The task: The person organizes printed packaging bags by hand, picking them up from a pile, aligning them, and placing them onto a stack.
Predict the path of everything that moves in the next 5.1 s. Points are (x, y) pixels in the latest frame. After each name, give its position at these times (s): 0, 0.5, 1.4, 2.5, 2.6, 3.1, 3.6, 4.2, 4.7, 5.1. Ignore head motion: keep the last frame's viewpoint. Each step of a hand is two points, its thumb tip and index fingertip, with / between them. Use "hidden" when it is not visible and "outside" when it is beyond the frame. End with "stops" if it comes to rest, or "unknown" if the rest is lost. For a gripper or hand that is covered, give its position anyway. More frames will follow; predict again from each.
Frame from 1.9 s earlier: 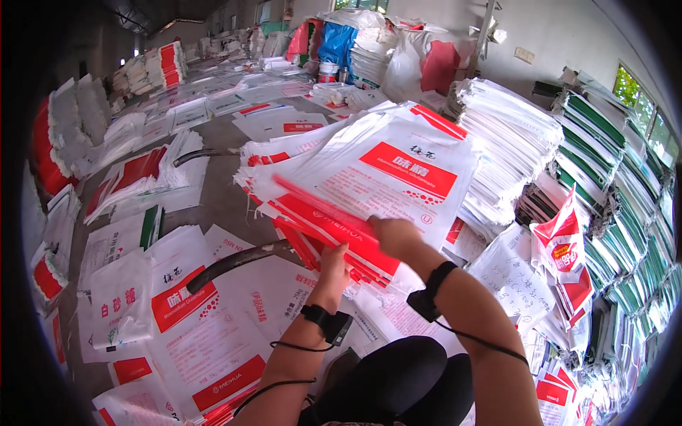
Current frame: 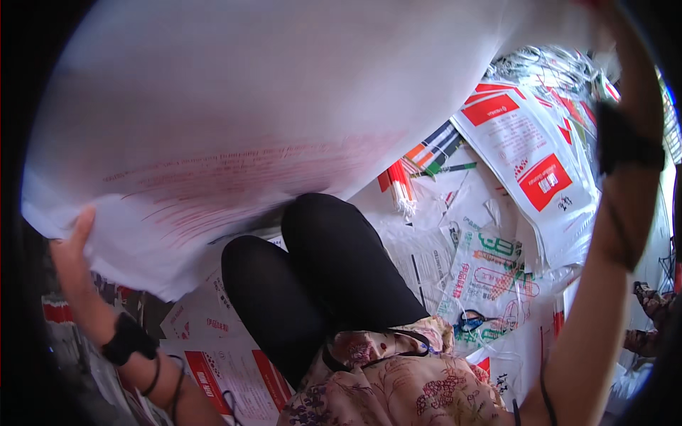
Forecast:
bundle of white and red printed bags: (288, 128) (342, 194) (271, 193) (340, 176) (350, 177) (297, 175) (303, 172) (312, 170) stops
left hand: (85, 209)/(81, 196) (222, 238)/(218, 213) (177, 275)/(162, 254) (229, 213)/(214, 173) (327, 166)/(321, 115) (433, 175)/(441, 163) (410, 167)/(418, 155) (418, 167)/(420, 156) stops

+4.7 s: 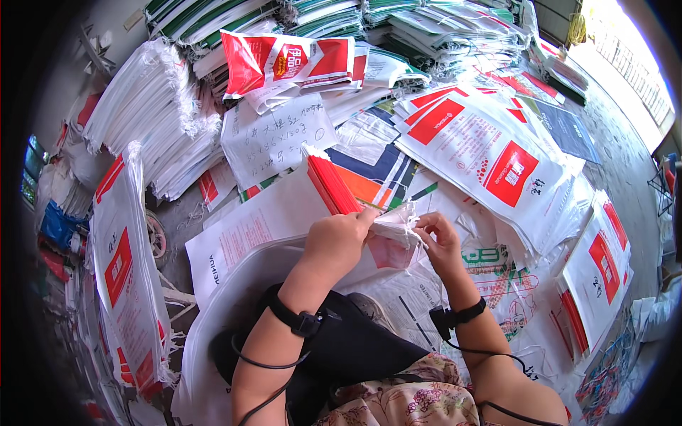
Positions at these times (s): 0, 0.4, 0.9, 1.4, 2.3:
bundle of white and red printed bags: (266, 266) (266, 266) (265, 265) (249, 281) (250, 296)
left hand: (369, 229)/(369, 218) (369, 231)/(371, 218) (369, 232)/(371, 218) (367, 221)/(370, 213) (202, 376)/(191, 374)
right hand: (415, 229)/(420, 223) (411, 222)/(412, 218) (409, 229)/(412, 217) (437, 214)/(430, 194) (404, 200)/(402, 189)

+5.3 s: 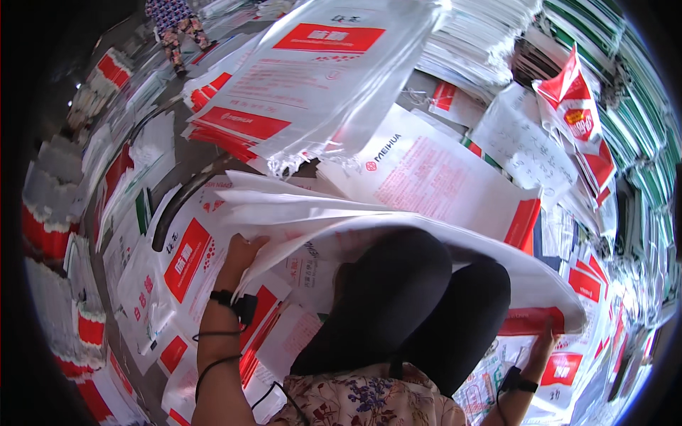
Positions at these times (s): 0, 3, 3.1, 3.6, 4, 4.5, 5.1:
bundle of white and red printed bags: (410, 222) (439, 235) (447, 241) (452, 243) (435, 232) (427, 233) (423, 226)
left hand: (268, 239)/(263, 234) (291, 215)/(290, 205) (283, 218)/(280, 209) (264, 223)/(269, 179) (273, 218)/(277, 190) (281, 219)/(278, 209) (283, 220)/(273, 215)
right hand: (550, 319)/(555, 310) (543, 326)/(545, 318) (540, 322)/(542, 315) (538, 325)/(540, 316) (544, 324)/(545, 316) (552, 320)/(554, 314) (552, 315)/(553, 309)

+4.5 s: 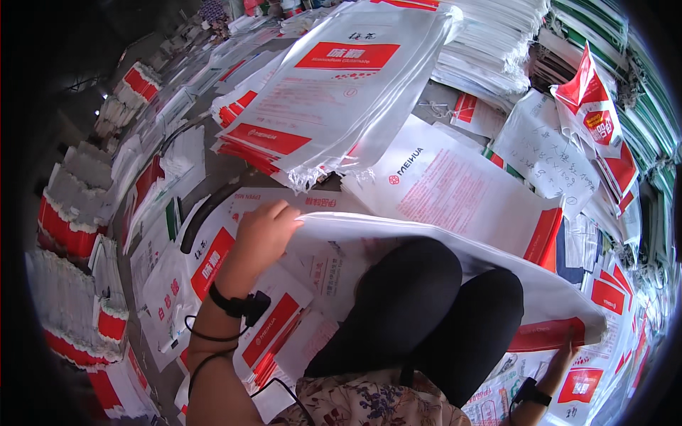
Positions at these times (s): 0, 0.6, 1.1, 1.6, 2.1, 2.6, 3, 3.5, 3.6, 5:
bundle of white and red printed bags: (442, 241) (443, 234) (447, 243) (452, 251) (464, 213) (459, 198) (456, 214) (456, 216) (449, 216) (450, 216)
left hand: (298, 226)/(296, 217) (300, 227)/(291, 222) (302, 227)/(298, 216) (302, 231)/(300, 216) (391, 162)/(385, 153) (450, 81)/(450, 79) (420, 196)/(418, 183) (349, 198)/(337, 185) (345, 185)/(332, 171) (405, 253)/(427, 232)
right hand: (572, 330)/(575, 323) (572, 324)/(575, 317) (572, 331)/(575, 325) (562, 335)/(568, 327) (538, 307)/(545, 299) (549, 239)/(552, 234) (543, 247)/(549, 247) (545, 253)/(552, 250) (539, 252)/(550, 249) (522, 289)/(535, 273)

